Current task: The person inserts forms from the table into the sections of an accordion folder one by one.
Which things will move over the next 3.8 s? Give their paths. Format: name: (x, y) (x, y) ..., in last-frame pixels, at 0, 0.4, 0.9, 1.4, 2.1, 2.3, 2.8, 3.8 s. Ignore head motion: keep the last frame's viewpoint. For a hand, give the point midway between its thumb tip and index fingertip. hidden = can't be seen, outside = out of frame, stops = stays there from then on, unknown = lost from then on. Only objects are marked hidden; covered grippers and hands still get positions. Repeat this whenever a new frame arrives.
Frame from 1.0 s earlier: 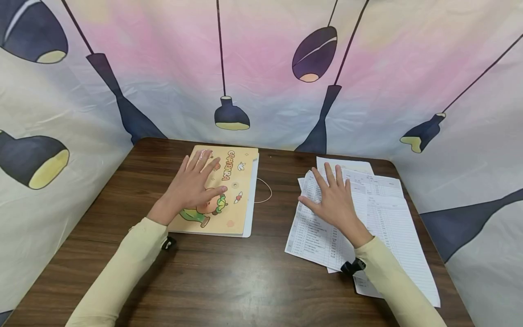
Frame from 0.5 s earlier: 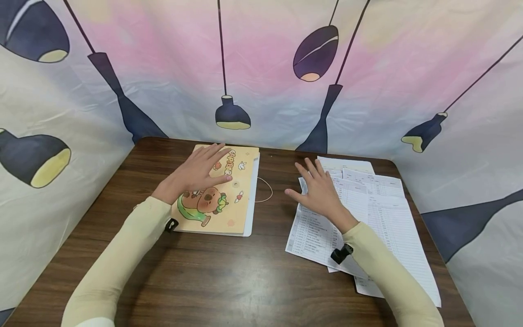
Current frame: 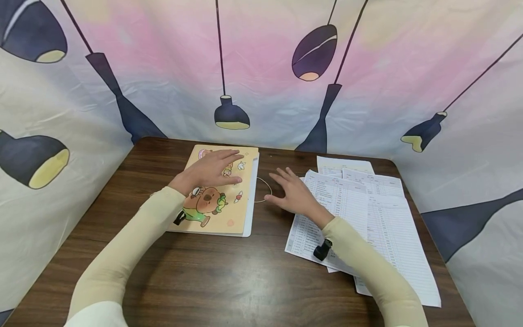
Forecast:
left hand: (235, 168) (241, 176) (244, 183) (246, 187) (247, 185) (247, 182) (244, 175) (230, 168)
right hand: (261, 185) (249, 190) (245, 197) stops

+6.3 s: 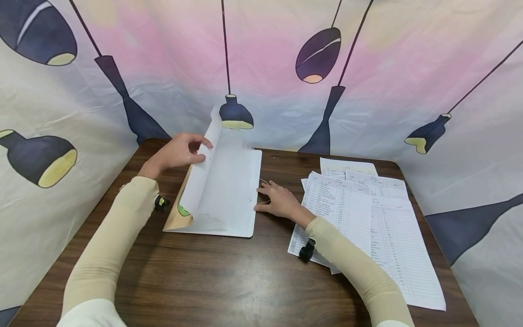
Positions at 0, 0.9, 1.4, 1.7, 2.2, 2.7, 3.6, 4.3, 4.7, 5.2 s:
white printed form: (333, 224) (333, 224) (333, 224) (333, 224) (333, 224) (333, 224) (334, 222) (339, 208) (333, 191) (321, 172)
right hand: (248, 198) (307, 185) (344, 194) (357, 202) (364, 211) (362, 218) (363, 218) (367, 205) (364, 189) (353, 167)

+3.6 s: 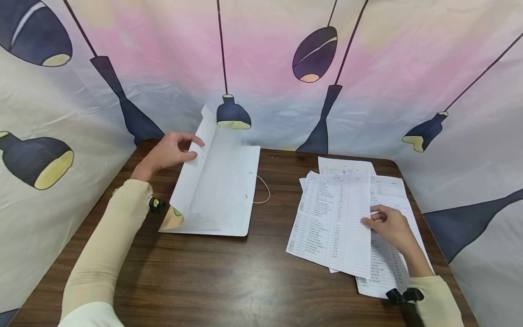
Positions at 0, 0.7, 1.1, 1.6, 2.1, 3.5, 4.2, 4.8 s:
yellow cartoon accordion folder: (213, 188) (213, 188) (213, 188) (213, 188) (213, 188) (198, 191) (197, 191) (193, 191)
white printed form: (332, 221) (337, 207) (330, 191) (319, 171) (304, 156) (247, 156) (244, 154) (241, 165)
right hand: (361, 217) (365, 204) (362, 188) (351, 166) (337, 149) (278, 143) (274, 142) (268, 149)

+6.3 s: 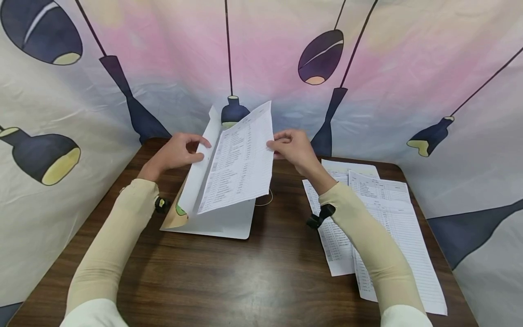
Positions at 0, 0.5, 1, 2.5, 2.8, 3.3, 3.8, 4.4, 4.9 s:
yellow cartoon accordion folder: (198, 191) (216, 214) (216, 214) (218, 200) stops
white printed form: (239, 162) (230, 163) (223, 166) (214, 167) (215, 167) (214, 169) (212, 170) stops
right hand: (263, 141) (250, 144) (238, 150) (222, 159) (223, 157) (219, 159) stops

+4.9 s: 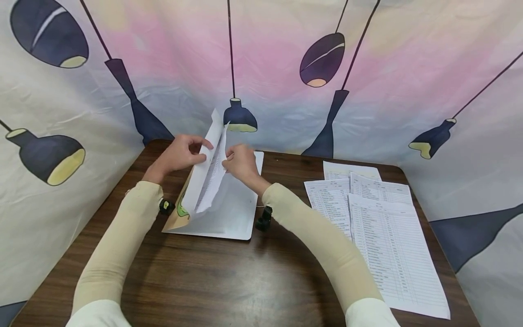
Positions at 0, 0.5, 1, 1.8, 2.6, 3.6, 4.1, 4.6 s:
right hand: (218, 160) (219, 158) (226, 149) (296, 153) (364, 179) (409, 212) (414, 226) (416, 233)

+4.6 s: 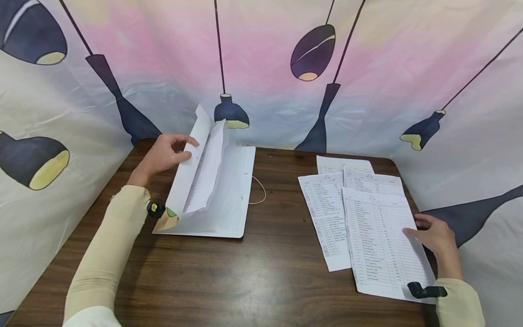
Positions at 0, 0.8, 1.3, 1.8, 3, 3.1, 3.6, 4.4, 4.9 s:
yellow cartoon accordion folder: (214, 193) (214, 194) (214, 194) (214, 193) (213, 194) (213, 194) (212, 194) (212, 195) (204, 218)
white printed form: (385, 243) (385, 240) (379, 233) (363, 211) (318, 166) (311, 164) (284, 164) (260, 160) (250, 161)
right hand: (408, 225) (412, 227) (405, 218) (392, 200) (349, 155) (342, 154) (313, 149) (289, 144) (279, 143)

